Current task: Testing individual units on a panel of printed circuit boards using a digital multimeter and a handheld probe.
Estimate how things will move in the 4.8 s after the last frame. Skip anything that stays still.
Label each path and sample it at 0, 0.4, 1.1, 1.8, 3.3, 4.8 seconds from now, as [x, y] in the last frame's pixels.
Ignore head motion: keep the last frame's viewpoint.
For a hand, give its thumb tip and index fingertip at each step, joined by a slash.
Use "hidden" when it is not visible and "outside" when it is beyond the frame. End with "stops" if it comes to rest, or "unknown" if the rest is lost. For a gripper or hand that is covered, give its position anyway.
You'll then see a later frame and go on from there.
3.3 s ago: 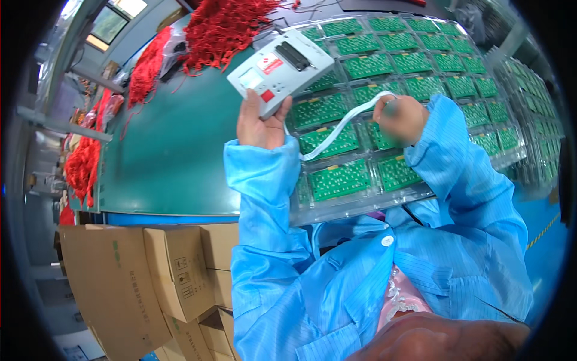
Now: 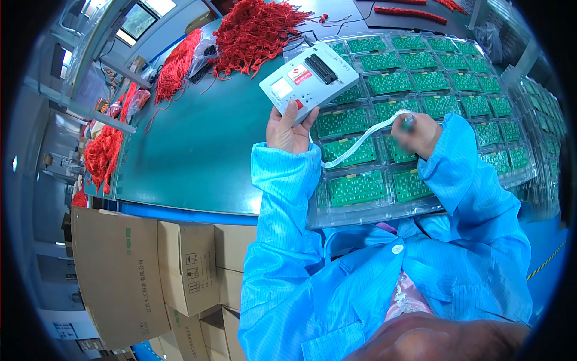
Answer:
green probe with white ribbon cable: [407, 125] [407, 124] [413, 121] [400, 111] [388, 117] hidden
left hand: [291, 103]/[290, 96] [291, 102]/[289, 95] [286, 102]/[286, 95] [286, 102]/[287, 99] [279, 100]/[284, 97] unknown
right hand: [401, 138]/[396, 133] [401, 137]/[397, 134] [404, 135]/[401, 130] [391, 127]/[393, 121] [382, 132]/[387, 126] unknown

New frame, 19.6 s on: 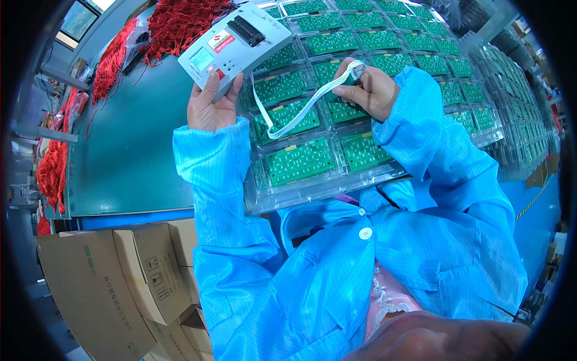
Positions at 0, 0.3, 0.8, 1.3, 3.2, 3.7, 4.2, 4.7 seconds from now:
white handheld tester with red button: hidden [235, 47] [235, 47] [236, 49] hidden hidden [235, 47] [166, 103]
green probe with white ribbon cable: [353, 76] [349, 75] [343, 75] [340, 78] [341, 78] [339, 77] [337, 75] [227, 137]

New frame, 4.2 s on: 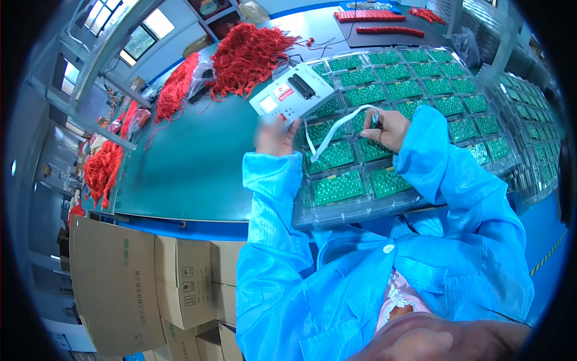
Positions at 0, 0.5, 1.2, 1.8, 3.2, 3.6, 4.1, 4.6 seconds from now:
white handheld tester with red button: [291, 96] [230, 134] [233, 147] [238, 147] [238, 147] [238, 147] [238, 147] [233, 141]
green probe with white ribbon cable: [374, 123] [280, 171] [260, 218] hidden [270, 231] [262, 210] [289, 166] [356, 125]
green printed circuit board: [379, 148] [379, 148] [379, 147] [381, 133] [383, 149] stops
left hand: [276, 117]/[274, 109] [224, 152]/[228, 148] [224, 165]/[226, 167] [214, 172]/[209, 164] [247, 212]/[241, 205] [230, 171]/[232, 161] [225, 144]/[208, 141] [234, 163]/[214, 138]
right hand: [366, 132]/[368, 128] [287, 182]/[294, 180] [394, 151]/[382, 132] [397, 138]/[388, 133] [387, 143]/[378, 137] [310, 182]/[293, 165] [268, 160]/[277, 166] [357, 135]/[358, 125]

